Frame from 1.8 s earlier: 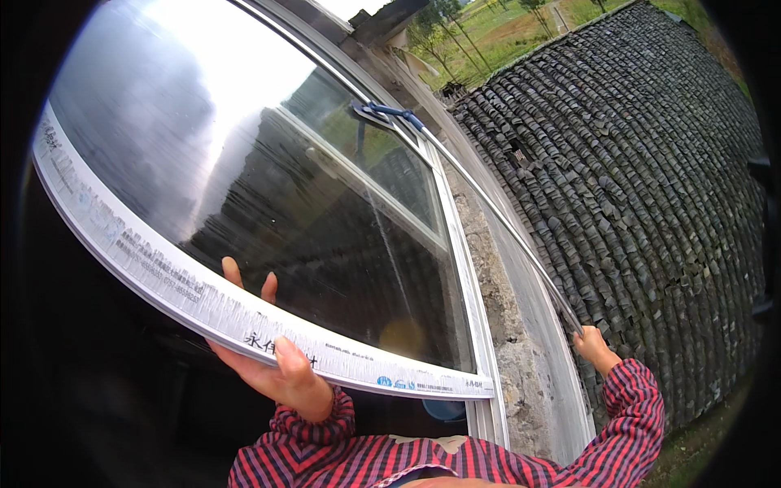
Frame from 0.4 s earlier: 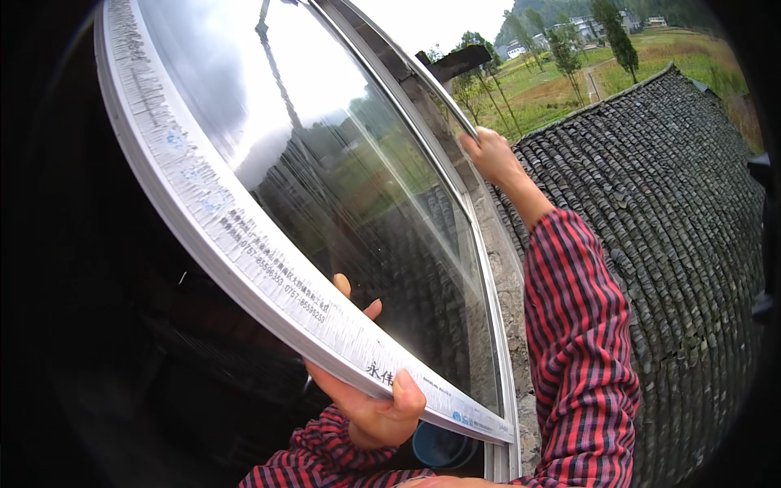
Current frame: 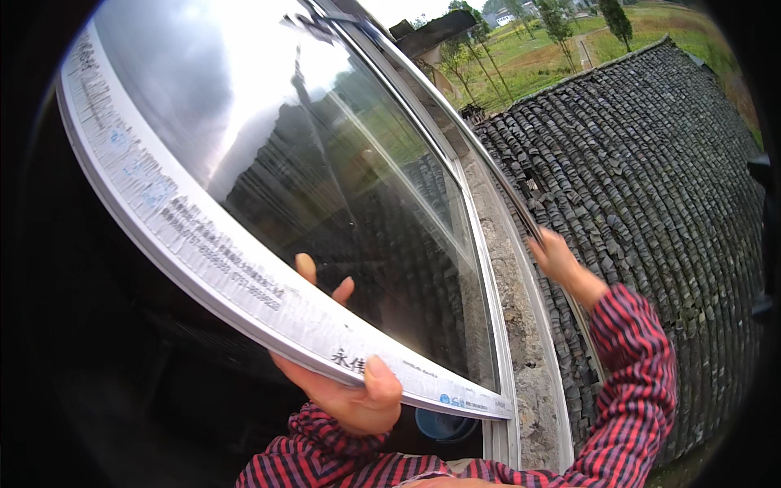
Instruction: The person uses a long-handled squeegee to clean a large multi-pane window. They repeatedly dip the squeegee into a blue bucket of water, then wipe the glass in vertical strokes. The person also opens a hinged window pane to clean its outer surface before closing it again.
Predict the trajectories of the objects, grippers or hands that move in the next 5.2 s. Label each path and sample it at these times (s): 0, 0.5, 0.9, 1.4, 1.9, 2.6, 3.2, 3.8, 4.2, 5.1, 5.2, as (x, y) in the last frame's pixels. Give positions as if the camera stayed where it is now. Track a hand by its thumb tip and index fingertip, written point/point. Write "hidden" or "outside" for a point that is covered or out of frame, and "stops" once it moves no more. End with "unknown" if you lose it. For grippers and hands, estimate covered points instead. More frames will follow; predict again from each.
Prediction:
long-handled squeegee with blue head: (476, 146) (523, 243) (508, 222) (514, 222) (524, 269) (425, 109) (469, 133) (507, 158) (436, 75) (565, 357) (532, 281)
sliding glass window pane with metal frame: (311, 201) (343, 209) (335, 216) (341, 216) (337, 214) (298, 164) (262, 147) (315, 194) (333, 197) (358, 212) (366, 207)
left hand: (381, 359)/(248, 304) (371, 353)/(240, 295) (371, 353)/(243, 297) (372, 350)/(243, 292) (368, 348)/(243, 289) (377, 349)/(255, 289) (387, 350)/(267, 290) (381, 349)/(255, 293) (376, 353)/(246, 293) (369, 352)/(238, 288) (369, 351)/(235, 286)
right hand: (530, 244)/(537, 245) (568, 350)/(573, 351) (564, 344)/(569, 346) (570, 344)/(574, 345) (583, 395)/(587, 397) (465, 180)/(484, 186) (547, 281)/(555, 285) (538, 242)/(545, 244) (429, 118)/(458, 125) (591, 398)/(597, 394) (566, 343)/(571, 337)

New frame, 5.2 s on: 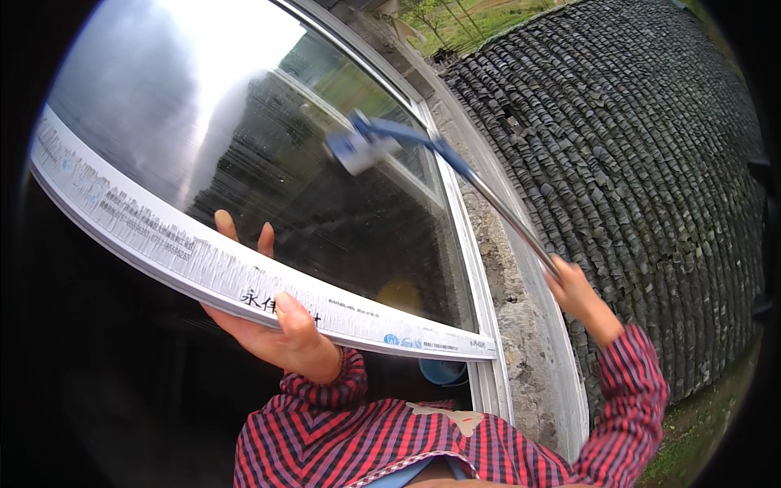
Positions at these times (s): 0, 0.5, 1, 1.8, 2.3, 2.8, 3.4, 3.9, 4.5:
long-handled squeegee with blue head: (503, 213) (478, 163) (441, 120) (466, 152) (472, 163) (503, 209) (573, 343) (468, 160) (555, 290)
sliding glass window pane with metal frame: (269, 159) (278, 171) (264, 151) (285, 151) (274, 153) (277, 154) (314, 174) (312, 167) (286, 177)
left hand: (285, 295)/(178, 256) (289, 298)/(174, 263) (288, 305)/(170, 264) (274, 278)/(144, 225) (269, 280)/(156, 235) (263, 282)/(145, 242) (265, 286)/(161, 231) (276, 287)/(150, 238) (281, 293)/(171, 248)
right hand: (546, 276)/(552, 270) (500, 214)/(507, 210) (454, 154)/(465, 155) (478, 183)/(490, 191) (485, 197)/(495, 211) (518, 252)/(528, 260) (600, 417)/(603, 415) (479, 194)/(493, 208) (580, 374)/(591, 375)

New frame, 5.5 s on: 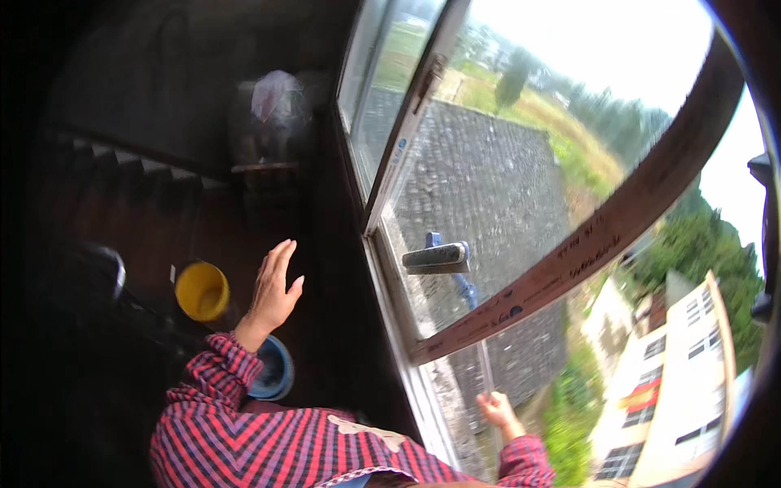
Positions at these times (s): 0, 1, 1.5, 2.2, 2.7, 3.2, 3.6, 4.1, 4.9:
long-handled squeegee with blue head: (483, 360) (556, 320) (737, 338) hidden (127, 278) (94, 256) (115, 271) (129, 272) (146, 216)
sliding glass window pane with metal frame: (525, 152) (525, 152) (525, 152) (525, 152) (525, 152) (539, 201) (596, 274) (626, 298) (678, 283)
left hand: (298, 278)/(293, 241) (299, 337)/(294, 321) (320, 340)/(326, 318) unknown
right hand: (476, 397)/(484, 406) (540, 336)/(540, 347) (705, 353)/(695, 363) unknown

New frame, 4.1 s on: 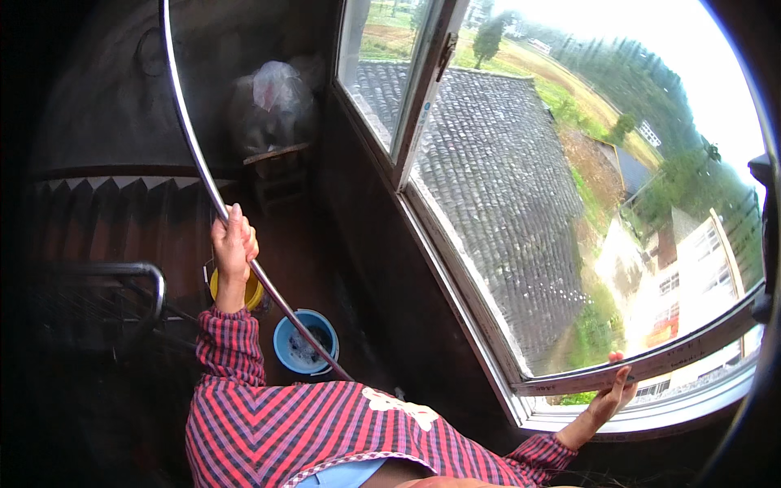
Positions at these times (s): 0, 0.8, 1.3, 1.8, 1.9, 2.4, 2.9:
long-handled squeegee with blue head: (210, 189) (217, 153) (210, 90) (234, 29) (236, 23) (251, 40) (249, 37)
sliding glass window pane with metal frame: (586, 171) (601, 130) (617, 112) (493, 13) (494, 20) (479, 10) (490, 17)
left hand: (232, 207)/(237, 224) (253, 246)/(252, 260) (260, 228)/(257, 244) (235, 118)/(230, 132) (232, 127)/(228, 141) (235, 138)/(226, 150) (256, 125)/(249, 139)
right hand: (628, 368)/(629, 358) (402, 108)/(411, 111) (376, 103)/(380, 98) (613, 148)/(618, 159) (560, 168)/(568, 171) (588, 196)/(579, 183) (599, 213)/(597, 194)

